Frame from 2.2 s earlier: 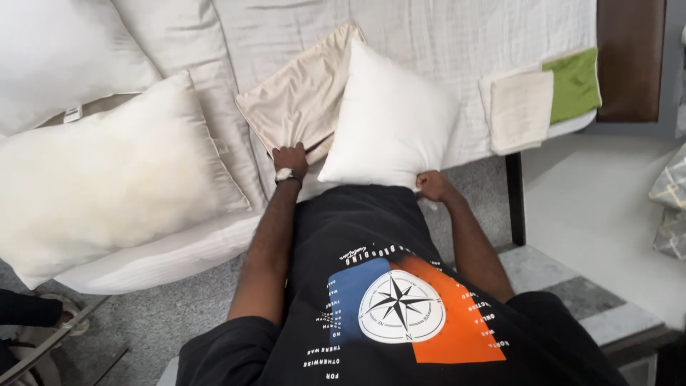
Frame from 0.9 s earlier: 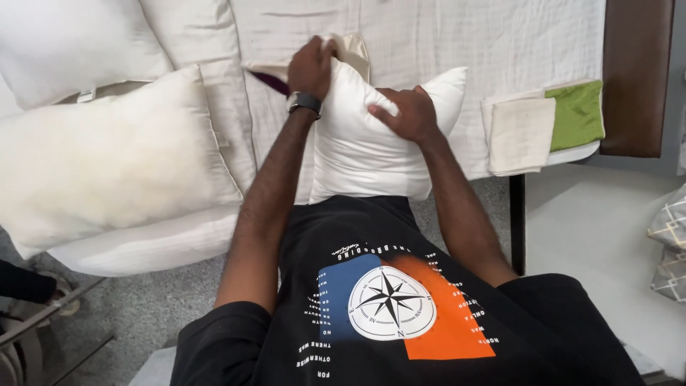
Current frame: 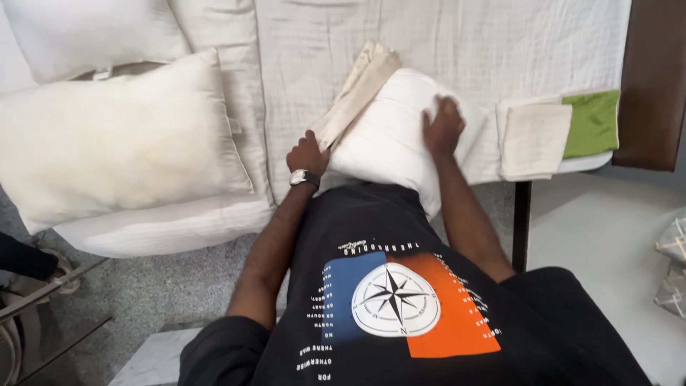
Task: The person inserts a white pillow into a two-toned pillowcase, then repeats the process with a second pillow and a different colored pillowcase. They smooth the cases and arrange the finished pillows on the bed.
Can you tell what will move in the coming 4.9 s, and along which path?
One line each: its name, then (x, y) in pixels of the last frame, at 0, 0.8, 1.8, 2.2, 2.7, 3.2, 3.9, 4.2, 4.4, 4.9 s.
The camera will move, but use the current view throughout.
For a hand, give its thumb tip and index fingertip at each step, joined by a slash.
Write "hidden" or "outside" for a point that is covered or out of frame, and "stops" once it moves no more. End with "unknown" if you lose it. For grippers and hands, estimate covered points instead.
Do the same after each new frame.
small white square pillow: (399, 131) (411, 121) (408, 113) (392, 120) (409, 115) (341, 102) (342, 135) (348, 142) stops
green, purple and cream satin pillowcase: (354, 94) (352, 88) (346, 80) (343, 85) (346, 82) (324, 5) (319, 53) (327, 55) (322, 70) (310, 73)
left hand: (326, 148)/(311, 136) (324, 146)/(316, 136) (334, 143)/(332, 130) (342, 139)/(327, 132) (350, 111)/(344, 102) (302, 80)/(294, 72) (285, 95)/(275, 86) (294, 88)/(275, 84) (312, 116)/(301, 107) (316, 118)/(301, 123)
right hand: (424, 112)/(439, 96) (370, 135)/(374, 131) (347, 128)/(345, 108) (440, 93)/(450, 82) (441, 122)/(437, 124) (357, 166)/(366, 145) (369, 85)/(373, 73) (378, 79)/(397, 73) (378, 87)/(386, 86) (354, 84)/(372, 80)

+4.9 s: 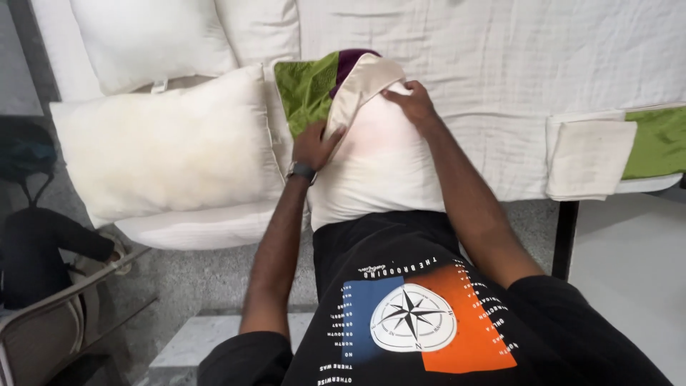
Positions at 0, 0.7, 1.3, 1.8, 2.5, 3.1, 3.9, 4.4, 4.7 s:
small white square pillow: (377, 155) (387, 177) (383, 167) (393, 168) (392, 127) (364, 134) (387, 145) (399, 153) (397, 159)
green, purple and cream satin pillowcase: (338, 86) (349, 102) (362, 97) (357, 113) (370, 69) (364, 58) (378, 69) (395, 85) (396, 88)
left hand: (344, 131)/(330, 135) (383, 138)/(390, 117) (328, 159)/(318, 139) (327, 193)/(328, 182) (372, 160)/(345, 131) (320, 169)/(319, 169) (356, 140)/(326, 113) (364, 120)/(352, 116) (378, 137)/(366, 136)
right hand: (382, 94)/(402, 87) (381, 135)/(386, 117) (403, 126)/(405, 113) (407, 129)/(410, 113) (400, 135)/(402, 124) (364, 159)/(357, 143) (363, 124)/(359, 106) (356, 145)/(374, 107) (388, 121)/(397, 109)

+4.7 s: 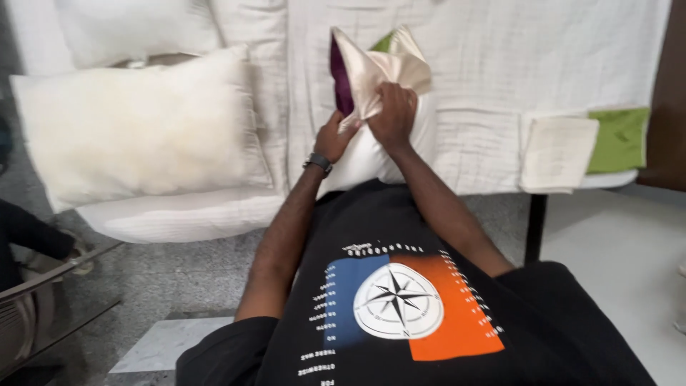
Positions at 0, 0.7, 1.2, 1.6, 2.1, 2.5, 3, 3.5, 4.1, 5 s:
small white square pillow: (375, 145) (379, 148) (368, 133) (356, 142) (377, 125) (377, 125) (322, 160) (318, 185) (350, 172) (380, 115)
green, purple and cream satin pillowcase: (377, 73) (363, 92) (322, 79) (367, 48) (369, 37) (367, 40) (317, 82) (309, 111) (325, 111) (394, 59)
left hand: (358, 122)/(345, 122) (354, 152)/(331, 139) (342, 124)/(326, 102) (349, 92)/(334, 79) (362, 96)/(355, 78) (370, 87)/(353, 69) (299, 112)/(292, 105) (317, 165)/(270, 149) (304, 159)/(294, 169) (304, 100)/(291, 93)
right hand: (369, 105)/(378, 93) (420, 97)/(427, 94) (385, 99)/(390, 120) (345, 112)/(352, 126) (385, 67)/(389, 42) (386, 65)/(390, 61) (372, 128)/(373, 94) (353, 141)/(349, 139) (384, 157)/(387, 161) (355, 168)/(361, 121)

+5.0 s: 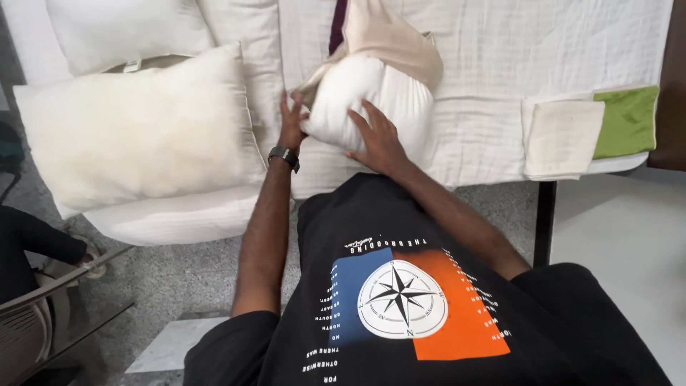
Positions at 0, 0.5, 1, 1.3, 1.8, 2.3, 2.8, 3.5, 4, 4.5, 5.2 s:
small white square pillow: (370, 105) (379, 115) (383, 115) (364, 150) (335, 138) (324, 133) (323, 142) (336, 131) (323, 89) (315, 107) (334, 129)
green, purple and cream satin pillowcase: (381, 48) (364, 55) (342, 68) (338, 97) (306, 79) (298, 80) (300, 79) (319, 65) (283, 57) (291, 77) (312, 95)
left hand: (293, 95)/(281, 90) (315, 125)/(323, 133) (306, 150)/(312, 156) (290, 170)/(289, 172) (366, 178)/(356, 125) (331, 153)/(322, 132) (338, 156)/(336, 132) (341, 139)/(303, 111) (267, 134)/(273, 108) (222, 136)/(227, 132) (307, 104)/(289, 102)
right hand: (346, 160)/(349, 112) (337, 149)/(328, 105) (337, 120)/(333, 86) (404, 120)/(403, 115) (354, 113)/(355, 120) (333, 106)/(333, 91) (348, 102)/(348, 97) (340, 107)/(336, 99) (333, 147)/(343, 86) (312, 160)/(289, 131) (328, 160)/(293, 160)

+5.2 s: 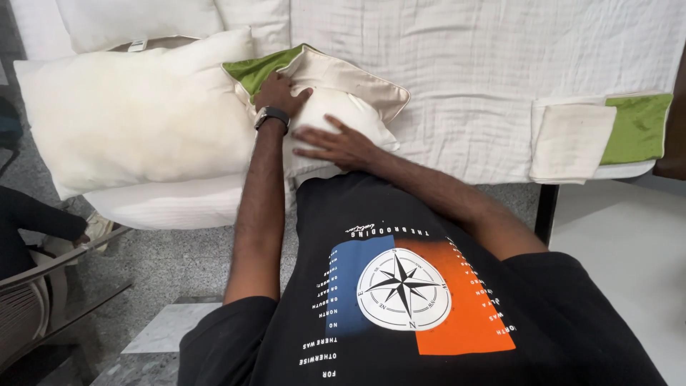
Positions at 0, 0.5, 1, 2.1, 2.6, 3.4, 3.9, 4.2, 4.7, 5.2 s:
small white square pillow: (338, 120) (362, 124) (369, 126) (382, 109) (402, 90) (352, 135) (358, 133) (355, 128) (346, 110) (349, 114)
green, purple and cream satin pillowcase: (316, 84) (351, 81) (361, 85) (359, 70) (349, 68) (323, 81) (325, 86) (322, 86) (337, 81) (338, 72)
left hand: (311, 92)/(293, 89) (344, 91)/(331, 94) (354, 98)/(346, 99) (320, 84)/(323, 76) (335, 111)/(335, 103) (286, 107)/(286, 99) (311, 114)/(311, 102) (354, 135)/(339, 99) (343, 101)/(341, 102) (329, 118)/(332, 87)
right hand: (329, 151)/(293, 149) (360, 115)/(360, 105) (360, 110)/(366, 107) (338, 127)/(349, 79) (356, 79)/(364, 74) (390, 157)/(369, 101) (369, 123)/(375, 105) (376, 111)/(380, 95) (377, 103)/(374, 100) (400, 108)/(369, 82)

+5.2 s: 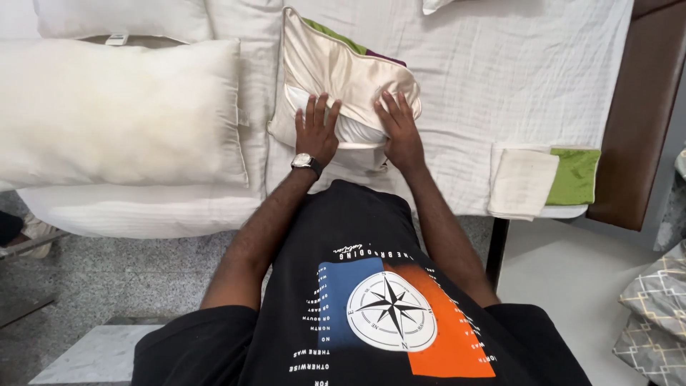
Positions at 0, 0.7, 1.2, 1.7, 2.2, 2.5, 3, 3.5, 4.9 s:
small white square pillow: (348, 127) (345, 117) (331, 115) (328, 94) (325, 100) (324, 109) (329, 110) (333, 115) (290, 95)
green, purple and cream satin pillowcase: (345, 86) (344, 85) (337, 93) (335, 78) (325, 102) (337, 102) (340, 104) (345, 103) (314, 101)
left hand: (326, 128)/(337, 98) (346, 131)/(343, 102) (338, 163)/(343, 140) (311, 133)/(307, 111) (323, 129)/(306, 112) (334, 135)/(296, 117) (338, 134)/(303, 119) (344, 136)/(308, 125) (370, 164)/(322, 127)
right hand: (397, 129)/(375, 100) (376, 125)/(383, 111) (371, 108)/(367, 103) (373, 100)/(364, 79) (331, 125)/(325, 105) (332, 108)/(336, 85) (340, 88)/(370, 63) (347, 79)/(362, 68) (364, 112)/(363, 112)

